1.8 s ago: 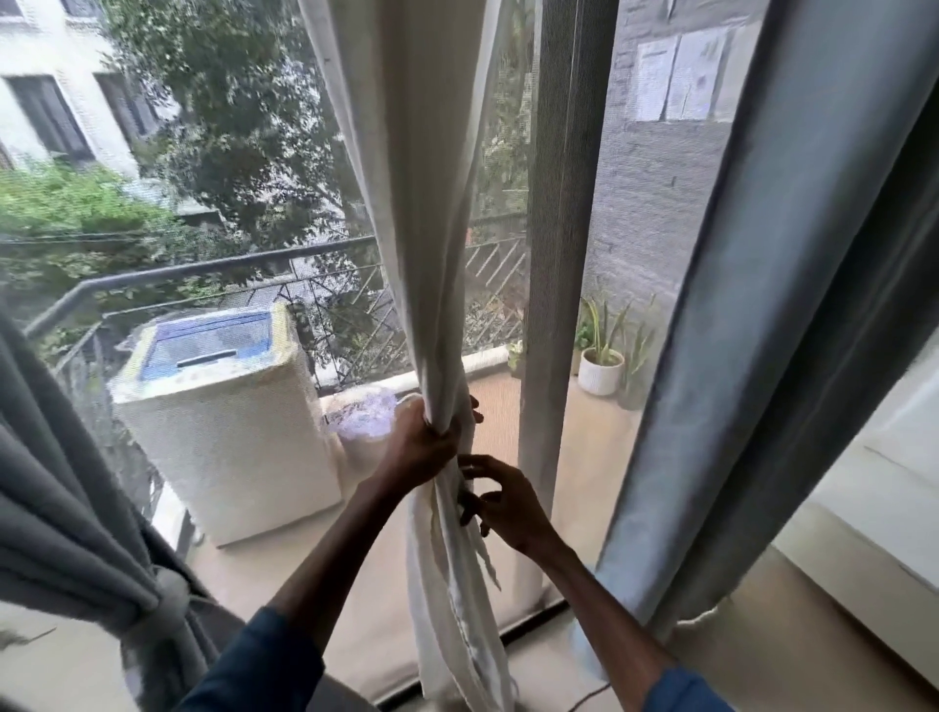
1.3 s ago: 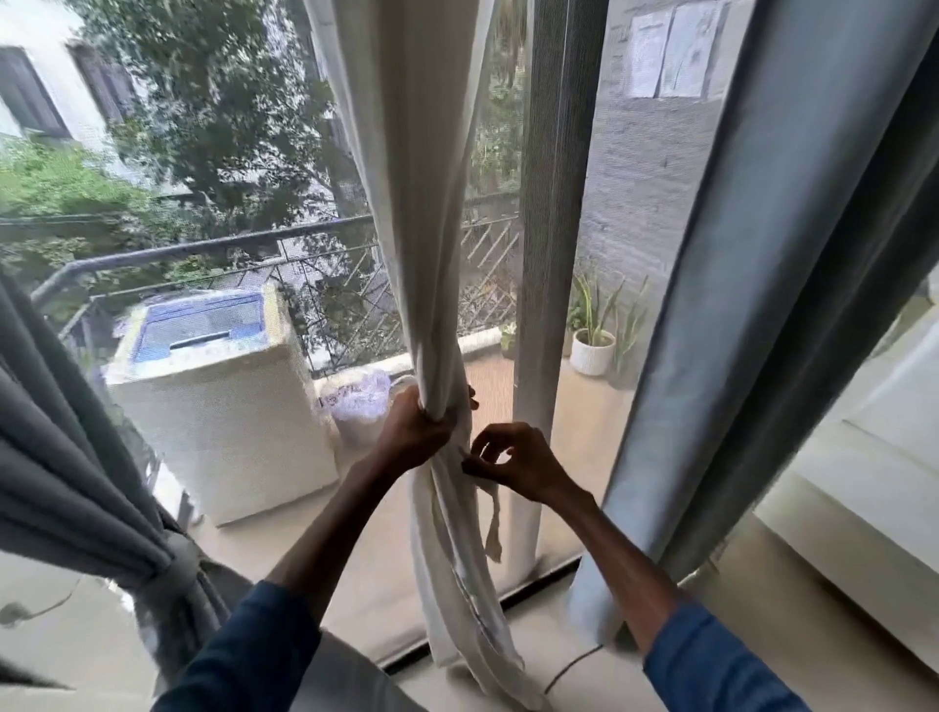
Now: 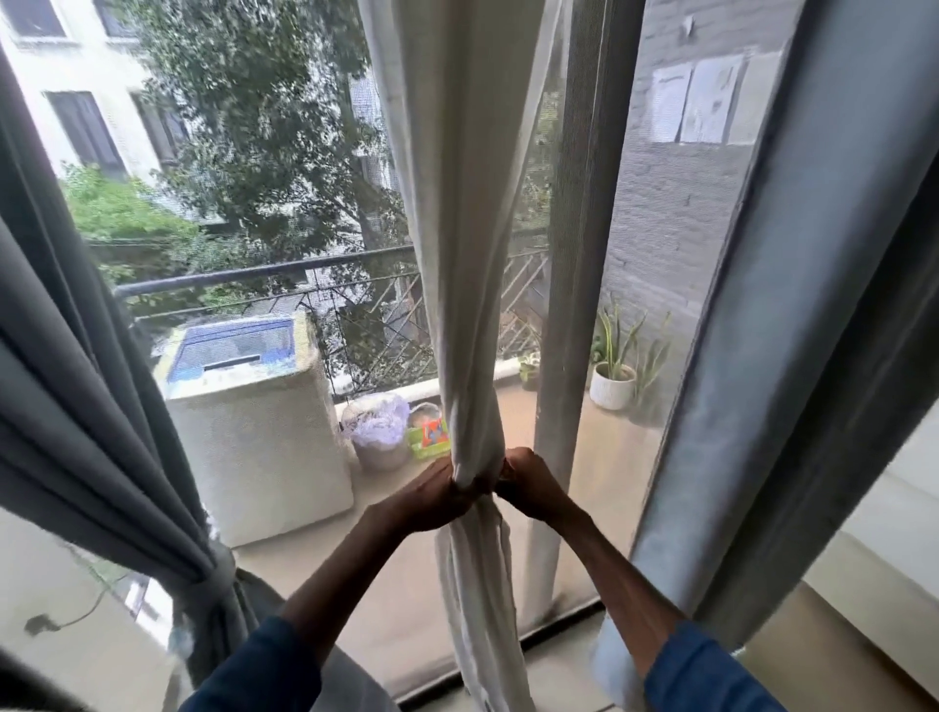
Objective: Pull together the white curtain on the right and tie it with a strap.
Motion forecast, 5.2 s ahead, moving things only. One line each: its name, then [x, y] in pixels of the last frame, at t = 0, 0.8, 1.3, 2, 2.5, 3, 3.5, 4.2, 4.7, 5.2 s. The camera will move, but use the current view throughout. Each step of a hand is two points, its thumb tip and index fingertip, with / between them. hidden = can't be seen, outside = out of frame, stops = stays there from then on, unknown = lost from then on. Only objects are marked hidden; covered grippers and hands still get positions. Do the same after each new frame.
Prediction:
white sheer curtain: [469, 360] [463, 366] [448, 373] [450, 380] [460, 387] [459, 387] [460, 389] [438, 383] [442, 372] [436, 372]
white fabric strap: [493, 484] [462, 517] [473, 505] [484, 502] [486, 507] [466, 523] [459, 532] [480, 508] [469, 493] [450, 493]
left hand: [472, 485]/[487, 475] [456, 464]/[458, 455] [448, 463]/[442, 462] [457, 468]/[464, 476] [481, 497]/[482, 502] [482, 496]/[455, 493] [478, 475]/[461, 491] [461, 466]/[442, 488] [461, 466]/[454, 501] [446, 452]/[441, 487]
right hand: [487, 475]/[507, 487] [438, 526]/[464, 503] [480, 514]/[471, 524] [495, 496]/[490, 505] [508, 497]/[514, 513] [473, 484]/[475, 470] [455, 535]/[470, 521] [507, 498]/[500, 495] [484, 478]/[492, 473] [460, 489]/[452, 486]

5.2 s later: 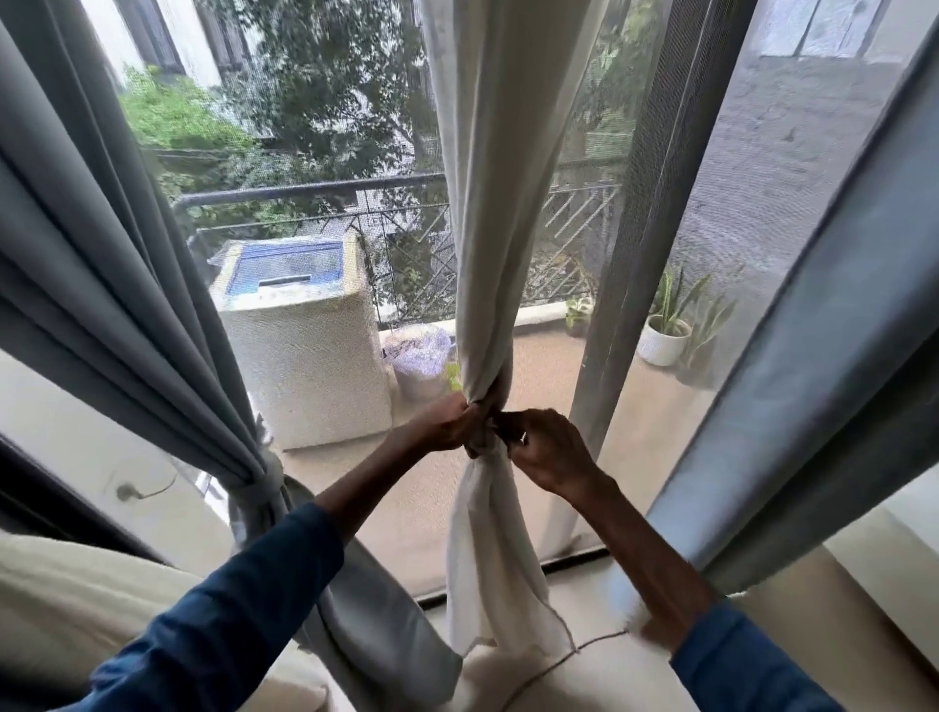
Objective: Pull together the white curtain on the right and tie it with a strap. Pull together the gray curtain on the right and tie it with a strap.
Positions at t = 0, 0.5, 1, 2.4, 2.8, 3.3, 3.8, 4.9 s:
white sheer curtain: [486, 308] [496, 295] [516, 276] hidden hidden hidden hidden hidden
white fabric strap: [491, 432] [502, 426] [512, 422] [532, 450] hidden hidden hidden hidden
gray eyelet curtain: [836, 360] [836, 360] [836, 360] [836, 360] [836, 360] [836, 360] outside outside
left hand: [488, 391]/[480, 424] [497, 397]/[477, 421] [515, 383]/[492, 420] [791, 232]/[767, 231] outside outside outside outside
right hand: [499, 428]/[491, 425] [512, 444]/[498, 421] [512, 441]/[499, 429] [853, 184]/[840, 178] outside outside unknown

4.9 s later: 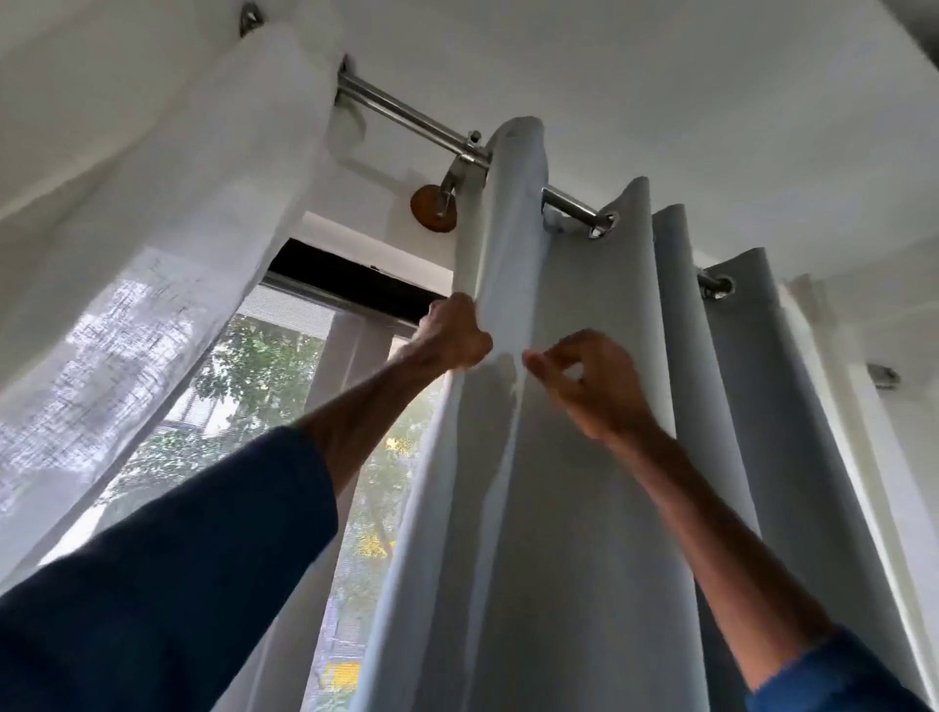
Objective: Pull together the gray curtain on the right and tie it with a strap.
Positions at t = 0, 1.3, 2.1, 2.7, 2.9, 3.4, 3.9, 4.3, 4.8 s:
gray eyelet curtain: [572, 455] [590, 468] [617, 460] [598, 448] [600, 444] [591, 459] [608, 460] [605, 456] [589, 440]
left hand: [478, 339]/[468, 329] [483, 377]/[501, 378] [516, 363]/[510, 369] [493, 382]/[507, 343] [518, 381]/[537, 293] [516, 388]/[520, 374] [552, 369]/[532, 378] [532, 380]/[515, 363] [528, 386]/[519, 366]
right hand: [523, 358]/[546, 380] [557, 391]/[554, 386] [606, 396]/[610, 382] [642, 391]/[657, 397] [584, 364]/[591, 376] [539, 372]/[561, 386] [534, 408]/[539, 434] [638, 409]/[722, 402] [662, 428]/[681, 447]

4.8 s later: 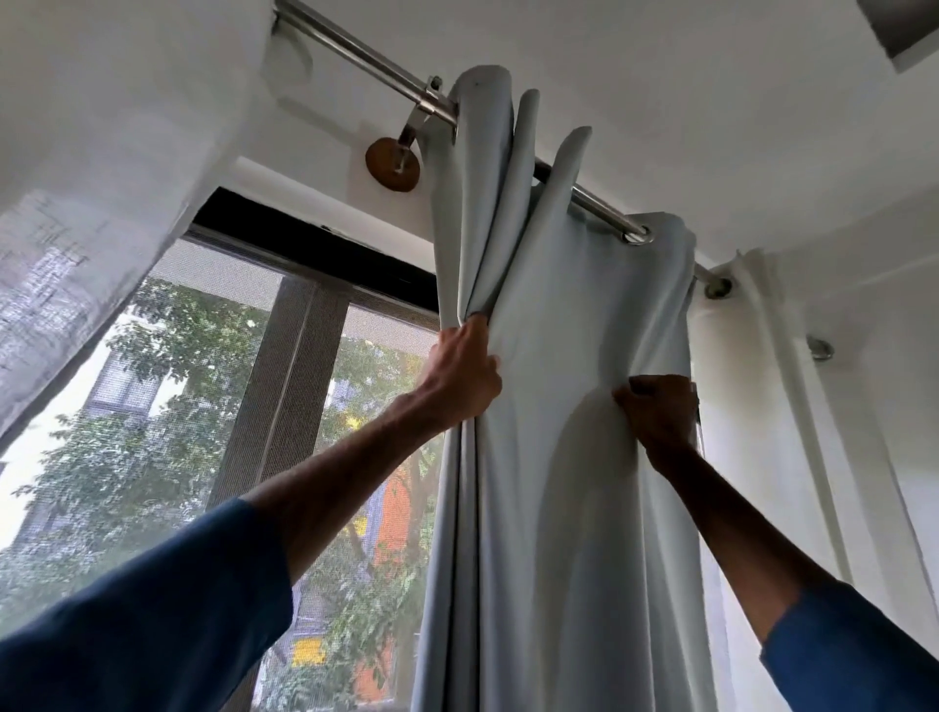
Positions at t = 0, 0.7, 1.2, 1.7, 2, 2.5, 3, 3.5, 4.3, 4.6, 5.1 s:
gray eyelet curtain: [550, 411] [499, 424] [509, 447] [520, 467] [529, 449] [519, 445] [492, 465] [474, 475] [502, 474] [496, 476] [517, 519]
left hand: [489, 356]/[479, 336] [484, 377]/[481, 341] [480, 406]/[489, 406] [501, 385]/[471, 386] [506, 382]/[475, 393] [500, 391]/[470, 391] [477, 398]/[482, 404] [476, 392]/[456, 382] [536, 404]/[493, 393] [513, 405]/[490, 400] [512, 426]/[476, 401]
right hand: [621, 399]/[639, 417] [496, 350]/[513, 375] [492, 388]/[498, 391] [509, 422]/[496, 409] [587, 387]/[623, 403] [590, 402]/[598, 415] [532, 359]/[526, 381] [477, 437]/[483, 450] [536, 429]/[512, 425] [529, 424]/[501, 439] [524, 460]/[550, 468]

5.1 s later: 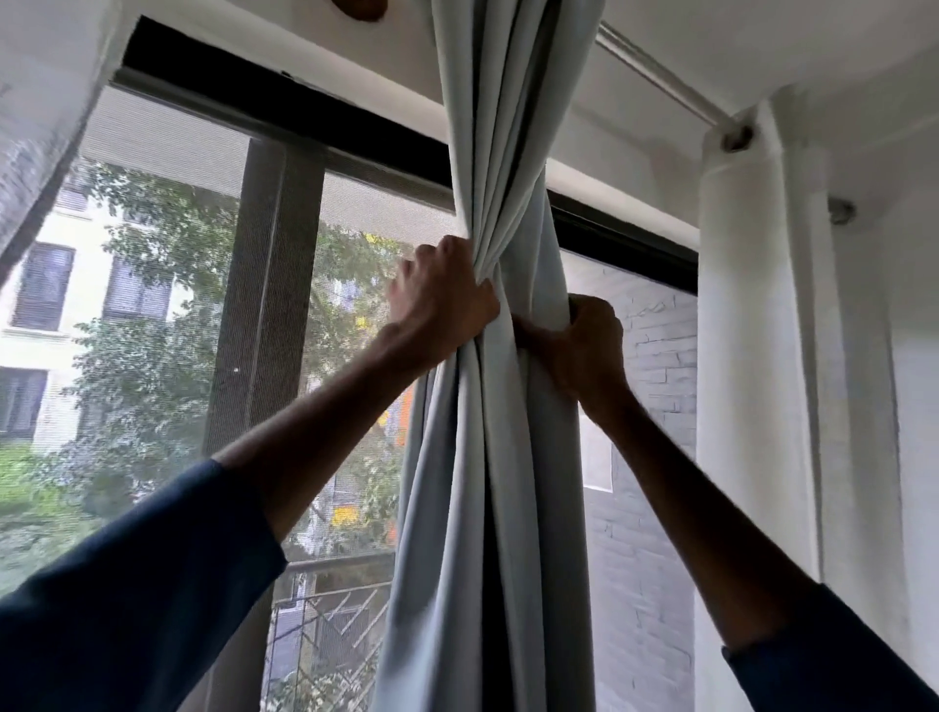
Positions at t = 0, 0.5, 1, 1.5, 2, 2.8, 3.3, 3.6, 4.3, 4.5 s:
gray eyelet curtain: [499, 367] [500, 424] [463, 694] outside outside outside outside outside outside outside
left hand: [492, 278]/[457, 256] [481, 392]/[475, 389] [480, 549]/[460, 558] [516, 667]/[480, 678] outside outside outside outside outside outside
right hand: [505, 313]/[533, 322] [496, 401]/[508, 391] [483, 562]/[467, 566] outside/[457, 696] outside outside outside outside outside outside

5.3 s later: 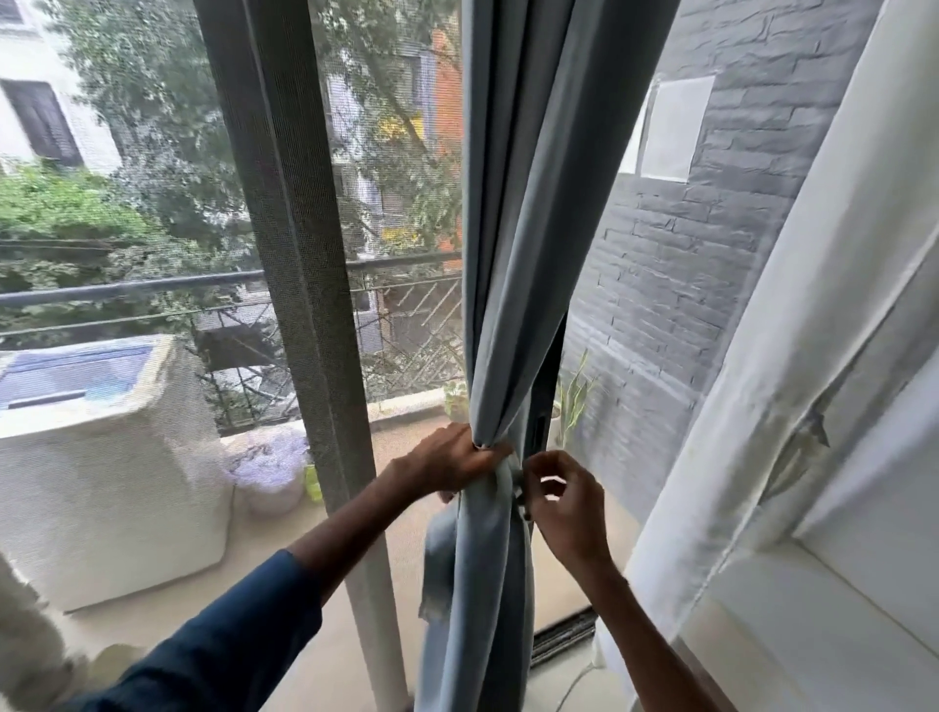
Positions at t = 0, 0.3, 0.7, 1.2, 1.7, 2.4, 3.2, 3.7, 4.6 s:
gray eyelet curtain: [511, 352] [514, 349] [522, 339] [521, 354] [520, 360] [510, 355] [500, 378] [496, 381] [505, 375]
gray fabric strap: [439, 558] [465, 556] [488, 565] [490, 561] [496, 504] [534, 488] [524, 493] [512, 492] [487, 485]
left hand: [510, 441]/[484, 452] [515, 435]/[498, 450] [524, 432]/[502, 445] [525, 436]/[507, 445] [526, 440]/[508, 444] [520, 453]/[513, 448] [509, 476]/[502, 457] [505, 472]/[496, 454] [490, 463]/[495, 452]
right hand: [525, 477]/[527, 474] [520, 478]/[525, 493] [487, 498]/[499, 489] [480, 506]/[495, 496] [475, 509]/[487, 515] [580, 493]/[557, 489] [567, 443]/[564, 440] [530, 448]/[545, 425] [514, 467]/[503, 453]

